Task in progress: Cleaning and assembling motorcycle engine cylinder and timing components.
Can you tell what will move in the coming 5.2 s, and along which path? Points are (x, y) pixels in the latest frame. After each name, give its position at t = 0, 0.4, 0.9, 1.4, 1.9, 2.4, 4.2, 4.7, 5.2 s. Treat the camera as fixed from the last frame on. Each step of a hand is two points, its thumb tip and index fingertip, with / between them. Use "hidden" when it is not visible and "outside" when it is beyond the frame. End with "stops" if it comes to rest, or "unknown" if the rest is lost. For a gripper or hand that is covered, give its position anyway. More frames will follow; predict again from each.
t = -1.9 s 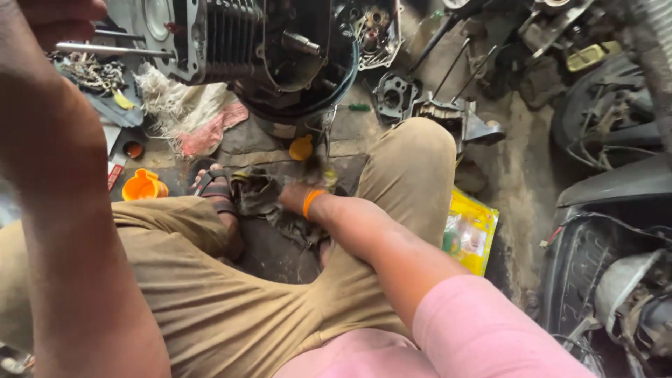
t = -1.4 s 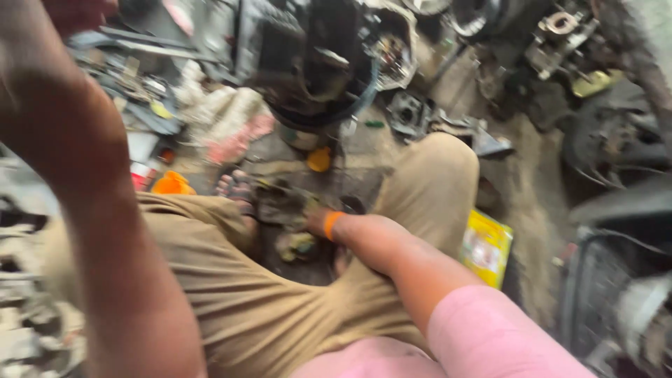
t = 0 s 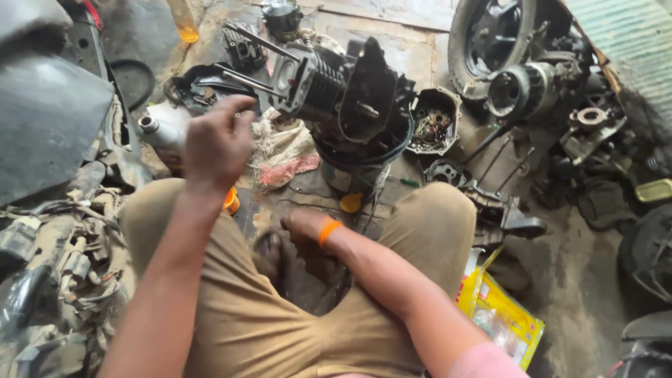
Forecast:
dirty olive cloth rag: (313, 257) (315, 248) (306, 242) (299, 244) (297, 240) hidden (315, 136) stops
black plastic tray of small parts: (205, 92) (205, 92) (205, 92) (205, 92) (205, 92) (205, 92) (219, 88) (233, 65) (230, 52)
thin red hacksaw blade: hidden hidden hidden hidden hidden hidden (155, 19) (155, 19) (152, 35)
left hand: (246, 113)/(249, 100) (265, 107)/(275, 99) (275, 98)/(274, 100) (203, 124)/(203, 140) (134, 125)/(141, 151) (156, 146)/(162, 164) (251, 174)/(247, 178) (267, 131)/(266, 137) (228, 113)/(224, 122)
right hand: (296, 242)/(294, 235) (315, 230)/(316, 229) (301, 230)/(303, 229) (271, 215)/(292, 208) (279, 217)/(302, 210) (348, 97)/(356, 94) unknown

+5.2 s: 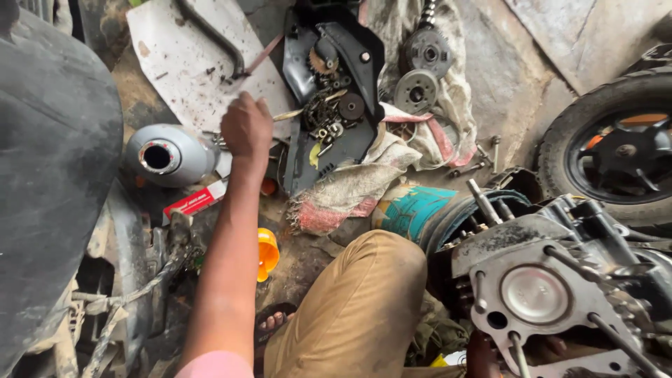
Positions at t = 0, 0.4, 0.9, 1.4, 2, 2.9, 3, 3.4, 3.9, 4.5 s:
thin red hacksaw blade: (258, 61) (249, 26) (391, 37) hidden hidden hidden hidden hidden hidden outside
metal timing chain: hidden (268, 139) (268, 139) (268, 139) (273, 83) outside outside outside outside outside
left hand: (265, 98)/(254, 107) (244, 59)/(188, 30) (207, 91)/(193, 69) (233, 97)/(229, 73) (282, 77)/(278, 73) outside outside outside outside outside
right hand: (482, 372)/(486, 356) (457, 369)/(468, 357) (454, 310)/(479, 306) (534, 300)/(543, 270) (503, 286)/(526, 269) outside outside outside outside/(458, 360) outside/(430, 364)

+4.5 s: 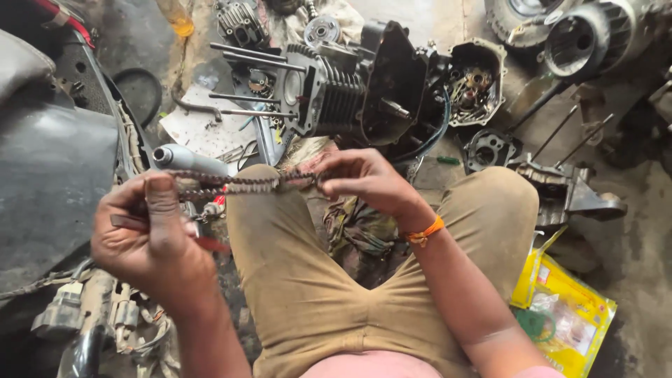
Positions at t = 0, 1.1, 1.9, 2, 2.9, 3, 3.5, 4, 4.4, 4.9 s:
thin red hacksaw blade: (173, 233) hidden hidden hidden hidden hidden (256, 223) (240, 208) (235, 217) (229, 229)
metal timing chain: (247, 184) (328, 186) (323, 251) (324, 252) (293, 189) (256, 189) (301, 185) (330, 162) (364, 155) (359, 152)
left hand: (161, 174)/(162, 186) (290, 213)/(290, 191) (342, 210)/(328, 204) (337, 209)/(318, 199) (222, 158)/(201, 156) (215, 163)/(196, 162) (246, 156)/(227, 161) (257, 170)/(235, 158) (272, 194)/(274, 181) (259, 189)/(280, 213)
right hand: (328, 186)/(316, 172) (368, 174)/(362, 150) (326, 260)/(320, 244) (326, 265)/(314, 243) (368, 217)/(354, 199) (387, 195)/(380, 195) (323, 222)/(314, 189) (408, 152)/(406, 146) (513, 98)/(496, 108) (488, 127)/(474, 146)

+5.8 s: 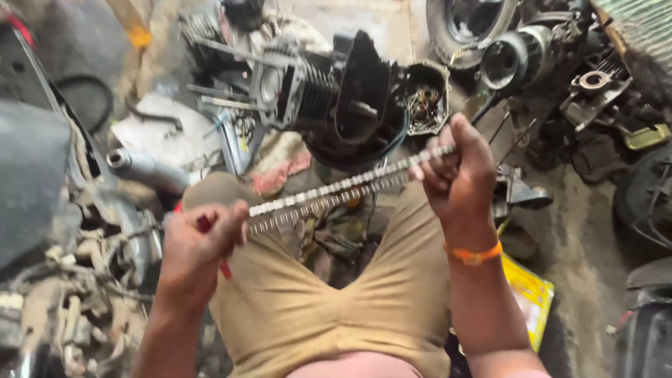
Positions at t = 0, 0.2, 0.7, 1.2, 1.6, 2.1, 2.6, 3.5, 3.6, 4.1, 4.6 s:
thin red hacksaw blade: (223, 265) hidden hidden hidden (314, 231) stops
metal timing chain: (336, 194) (360, 191) (469, 165) (330, 211) (255, 158) (252, 167) (270, 142) (294, 149) (294, 144) (272, 143) (270, 116)
left hand: (239, 212)/(242, 240) (265, 209)/(265, 209) (352, 208)/(352, 199) (308, 195)/(344, 201) (253, 153)/(257, 151) (262, 98)/(261, 87) (269, 107)/(274, 101) (276, 105)/(271, 93) (275, 105)/(272, 98) (288, 157)/(284, 147) (270, 111)/(264, 102)
right hand: (464, 119)/(456, 156) (485, 135)/(471, 153) (530, 134)/(509, 175) (334, 194)/(335, 188) (286, 110)/(292, 93) (267, 81)/(287, 44) (351, 79)/(346, 96) (334, 128)/(321, 117) (335, 129)/(321, 115) (335, 132)/(322, 116) (342, 128)/(329, 118)

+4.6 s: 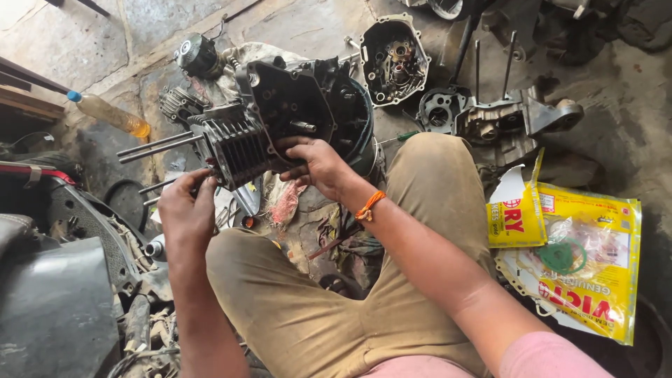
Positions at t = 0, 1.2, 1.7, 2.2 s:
metal timing chain: (213, 181) (230, 209) (237, 203) (243, 205)
left hand: (209, 178)/(203, 171) (217, 175)/(210, 169) (223, 179)/(216, 169) (225, 184)/(220, 171)

